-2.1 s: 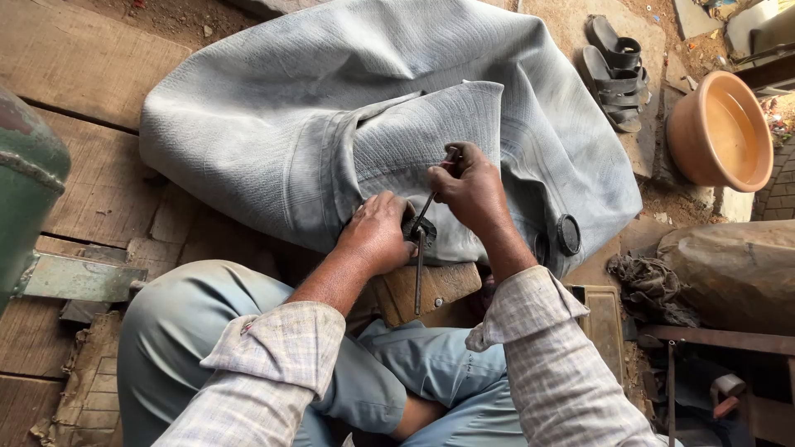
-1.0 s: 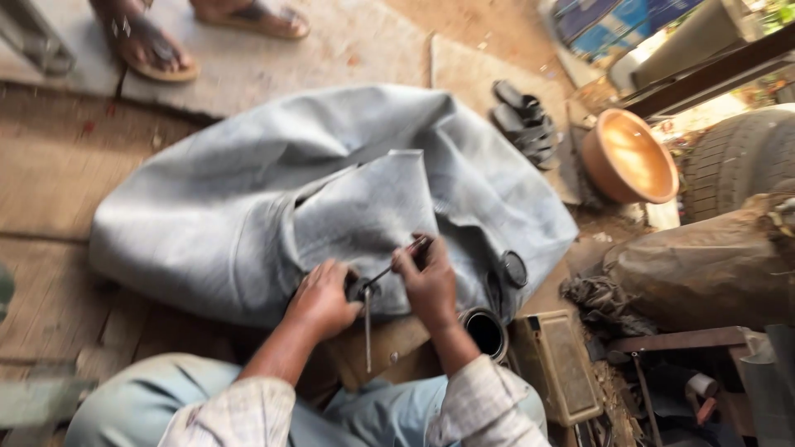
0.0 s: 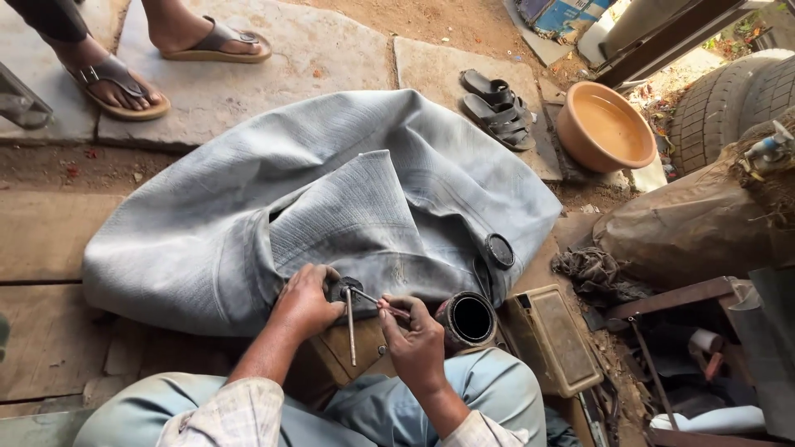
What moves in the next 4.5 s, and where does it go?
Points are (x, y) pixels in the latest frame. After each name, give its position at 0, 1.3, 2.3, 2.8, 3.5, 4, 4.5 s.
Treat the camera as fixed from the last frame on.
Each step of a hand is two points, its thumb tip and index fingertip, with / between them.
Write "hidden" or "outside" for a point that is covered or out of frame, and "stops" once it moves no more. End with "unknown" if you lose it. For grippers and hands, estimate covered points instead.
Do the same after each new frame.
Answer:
red-handled screwdriver: (388, 309) (374, 320) (381, 293) (365, 268) (392, 292) (411, 294) (504, 316)
right hand: (383, 310)/(387, 298) (369, 323)/(372, 307) (380, 301)/(382, 287) (371, 269)/(372, 246) (397, 295)/(403, 276) (439, 293)/(431, 297) (519, 317)/(524, 315)

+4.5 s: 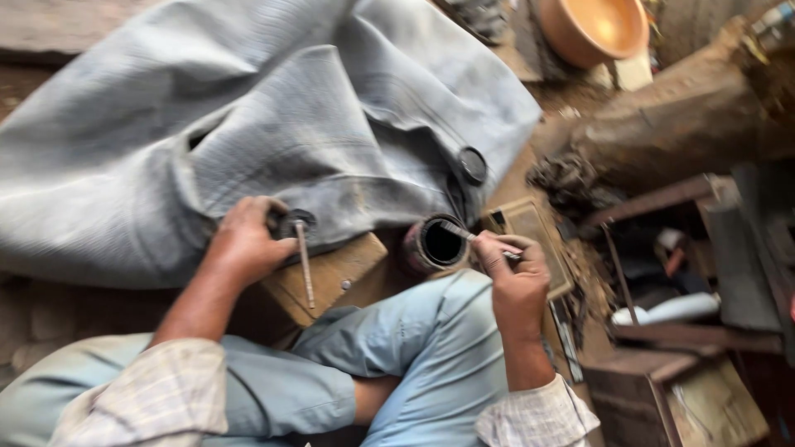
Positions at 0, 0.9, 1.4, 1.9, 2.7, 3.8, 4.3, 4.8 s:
red-handled screwdriver: (478, 241) (555, 376) (552, 397) (545, 383) hidden hidden hidden hidden
small tin can of adhesive: (436, 245) (436, 245) (436, 245) (436, 245) (436, 245) (436, 245) (421, 240) (418, 245)
round tin lid: (472, 165) (472, 165) (472, 165) (472, 165) (472, 165) (442, 245) (427, 237) hidden
left hand: (297, 239)/(281, 212) (282, 235)/(260, 205) (257, 234)/(235, 208) (256, 239)/(237, 209) (294, 243)/(271, 210) (298, 243)/(279, 213) (296, 242)/(279, 209) (299, 237)/(281, 207)
right hand: (494, 240)/(500, 237) (557, 380)/(565, 370) (558, 416)/(553, 398) (550, 383)/(541, 384) (520, 240)/(536, 214) (447, 276)/(452, 236) (403, 258)/(425, 194) (421, 184)/(453, 168)

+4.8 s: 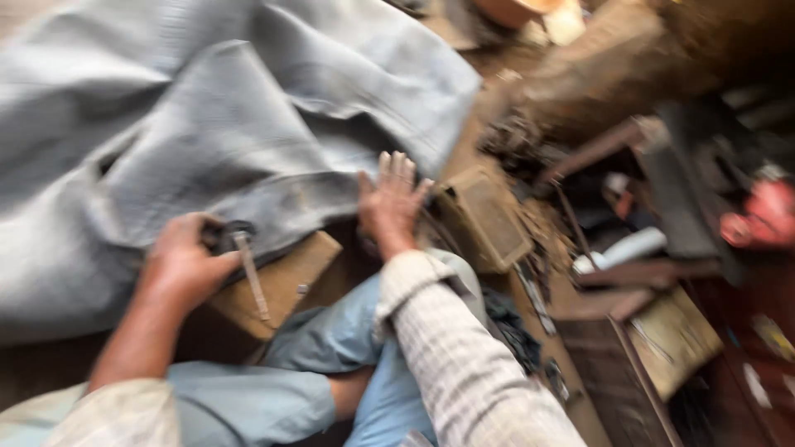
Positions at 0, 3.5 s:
small tin can of adhesive: (373, 233) (619, 180)
left hand: (239, 253)/(213, 225) (157, 291)/(123, 265)
right hand: (362, 171)/(393, 148) (483, 233)/(490, 220)

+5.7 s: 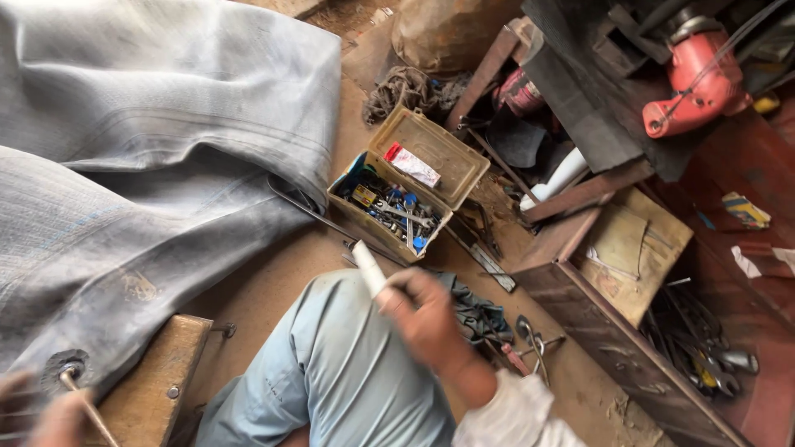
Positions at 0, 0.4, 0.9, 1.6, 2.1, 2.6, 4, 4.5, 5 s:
black patch strip with white backing: (369, 268) (255, 372) (252, 386) (269, 369) (273, 347) (378, 224) (417, 209) stops
patch strip with green backing: hidden hidden hidden hidden hidden (443, 161) (411, 283) (279, 376) (222, 413)
right hand: (384, 292)/(385, 288) (342, 385)/(338, 376) (475, 244)/(476, 239) (423, 307)/(430, 299) (369, 184)/(359, 174) (446, 200)/(438, 185) (405, 302)/(416, 293) (453, 305)/(453, 303) (487, 217)/(485, 209)

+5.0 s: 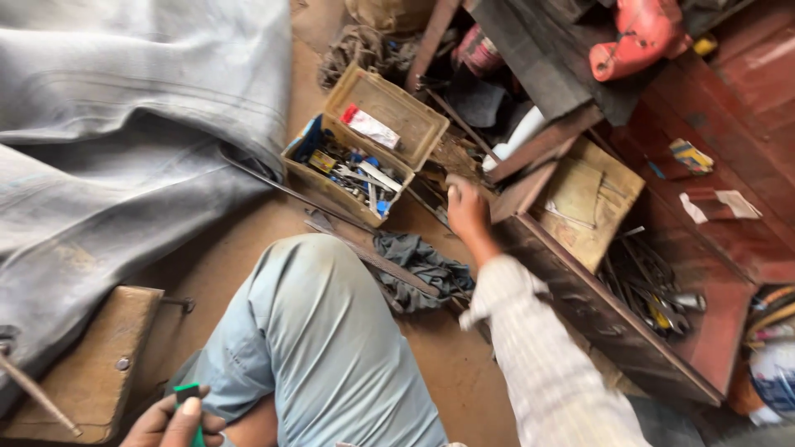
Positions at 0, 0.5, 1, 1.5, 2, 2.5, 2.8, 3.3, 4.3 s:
patch strip with green backing: (190, 405) (207, 430) (215, 413) (131, 439) outside outside outside outside outside
large brass-handled scissors: hidden hidden (454, 165) (440, 180) (163, 418) outside outside outside outside
left hand: (190, 403)/(198, 396) (216, 424)/(221, 414) (217, 414)/(223, 409) outside/(150, 440) outside outside outside outside outside
right hand: (451, 186)/(449, 178) (442, 159)/(446, 154) (450, 169)/(464, 169) (484, 104)/(482, 119) (207, 382)/(198, 359) outside outside outside (318, 372)/(321, 353)

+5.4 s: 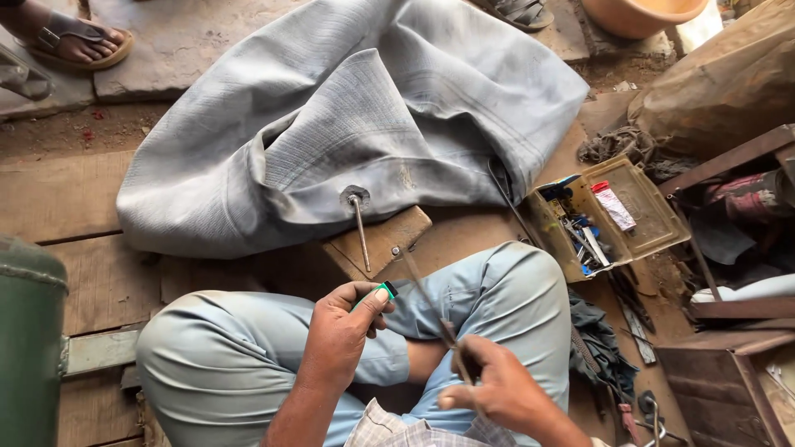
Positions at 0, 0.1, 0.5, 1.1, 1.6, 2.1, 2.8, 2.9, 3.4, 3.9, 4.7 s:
patch strip with green backing: (379, 293) (377, 296) (373, 305) (374, 310) (367, 312) (379, 311) (431, 285) (432, 284) (490, 320) (572, 233) (572, 233)
large brass-handled scissors: (445, 330) (430, 335) (417, 331) (418, 331) (421, 333) (444, 328) (561, 313) (555, 310) (562, 303) (562, 303) (542, 300)
left hand: (384, 292)/(389, 295) (382, 293)/(387, 297) (383, 303)/(389, 304) (383, 305)/(393, 311) (383, 306)/(391, 313) (410, 303)/(417, 304) (459, 283)/(454, 259) (461, 284)/(454, 254) (520, 320)/(515, 270) (461, 303)/(455, 273) (467, 296)/(461, 272)
right hand: (438, 400)/(454, 373) (419, 406)/(450, 373) (403, 406)/(439, 359) (401, 405)/(439, 363) (405, 402)/(446, 366) (428, 390)/(466, 368) (562, 358)/(589, 325) (579, 356)/(597, 321) (551, 308)/(538, 308) (641, 230)/(640, 228) (532, 285)/(539, 285)

